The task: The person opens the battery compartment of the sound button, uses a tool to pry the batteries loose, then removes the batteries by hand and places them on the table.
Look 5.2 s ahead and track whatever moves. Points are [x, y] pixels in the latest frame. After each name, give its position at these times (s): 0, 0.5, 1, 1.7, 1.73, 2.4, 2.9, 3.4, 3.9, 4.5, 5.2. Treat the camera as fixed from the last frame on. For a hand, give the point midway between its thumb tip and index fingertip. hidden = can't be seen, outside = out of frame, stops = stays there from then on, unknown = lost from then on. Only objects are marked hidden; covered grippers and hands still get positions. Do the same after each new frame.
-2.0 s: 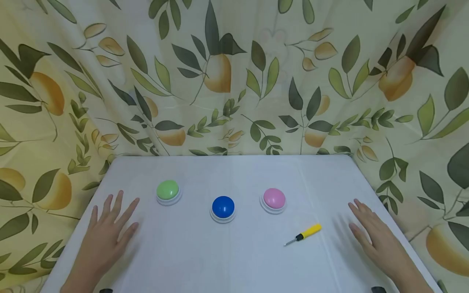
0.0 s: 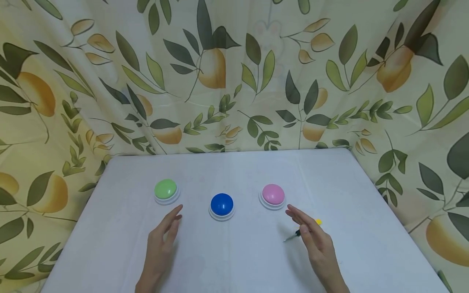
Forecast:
left hand: [189, 213] [200, 211] [208, 209] [219, 204] [220, 204] [227, 205] [226, 200] [224, 194] [226, 192] [229, 197] [230, 197]
right hand: [305, 219] [284, 214] [265, 210] [251, 205] [251, 205] [243, 210] [241, 207] [239, 208] [238, 212] [243, 221] [244, 221]

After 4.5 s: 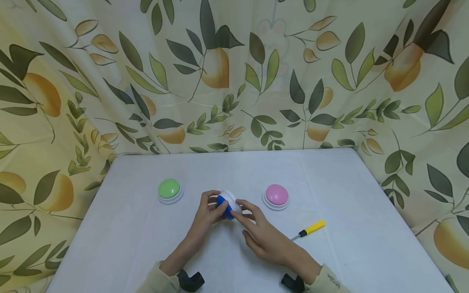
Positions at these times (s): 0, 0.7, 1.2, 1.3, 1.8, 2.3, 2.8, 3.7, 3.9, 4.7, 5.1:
right hand: [246, 221] [247, 222] [247, 211] [247, 209] [239, 208] [239, 204] [240, 209] [239, 214] [239, 211] [244, 200] [246, 200]

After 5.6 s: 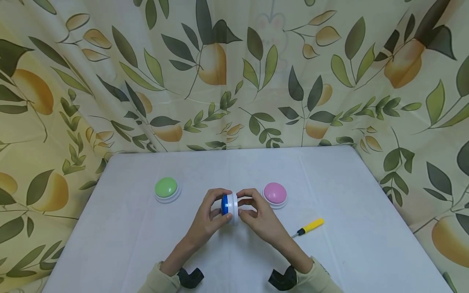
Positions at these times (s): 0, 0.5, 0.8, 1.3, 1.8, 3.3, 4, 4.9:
blue sound button: [229, 206] [229, 206] [228, 207] [228, 207] [229, 208] [227, 208] [226, 207] [217, 204]
left hand: [241, 202] [241, 204] [241, 205] [242, 206] [242, 207] [240, 205] [238, 203] [227, 198]

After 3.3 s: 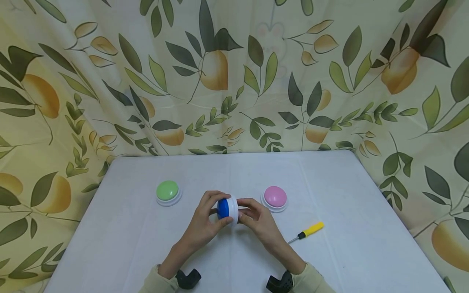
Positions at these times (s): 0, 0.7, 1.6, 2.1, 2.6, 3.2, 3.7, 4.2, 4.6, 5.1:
blue sound button: [228, 210] [227, 209] [218, 206] [211, 204] [209, 202] [208, 202] [210, 203] [209, 205] [211, 207] [212, 209]
left hand: [241, 207] [239, 206] [228, 201] [220, 194] [215, 193] [214, 192] [216, 193] [217, 194] [219, 195] [220, 198]
right hand: [244, 208] [244, 207] [240, 199] [239, 193] [240, 191] [242, 192] [241, 194] [245, 202] [254, 216] [270, 226]

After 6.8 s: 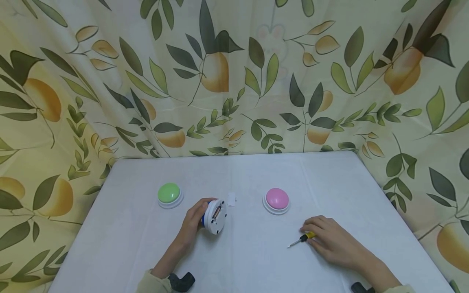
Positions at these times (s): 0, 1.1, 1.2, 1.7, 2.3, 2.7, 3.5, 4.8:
blue sound button: [215, 216] [218, 216] [218, 216] [223, 219] [226, 220] [226, 220] [228, 221] [230, 217]
yellow-handled screwdriver: [308, 236] [300, 230] [298, 228] [281, 214] [267, 201] [262, 196] [257, 199] [256, 201]
black and orange battery: [215, 211] [215, 208] [216, 208] [221, 210] [224, 210] [225, 209] [225, 211] [228, 207]
left hand: [220, 201] [221, 199] [222, 199] [228, 201] [231, 200] [231, 200] [233, 202] [238, 200]
right hand: [311, 237] [308, 232] [306, 230] [291, 217] [278, 206] [270, 201] [264, 207] [262, 207]

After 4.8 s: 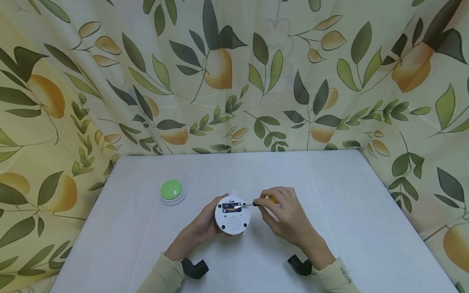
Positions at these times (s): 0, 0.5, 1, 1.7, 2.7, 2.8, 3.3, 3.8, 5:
blue sound button: [232, 216] [232, 217] [231, 216] [229, 216] [230, 214] [231, 214] [235, 212] [236, 212] [233, 199]
black and orange battery: [231, 206] [231, 207] [230, 206] [227, 206] [229, 205] [229, 205] [259, 210] [259, 210] hidden
left hand: [241, 198] [240, 198] [240, 198] [240, 199] [240, 198] [240, 197] [240, 196] [241, 197] [229, 190]
right hand: [264, 206] [270, 205] [268, 206] [266, 206] [268, 204] [269, 203] [271, 199] [271, 200] [261, 210]

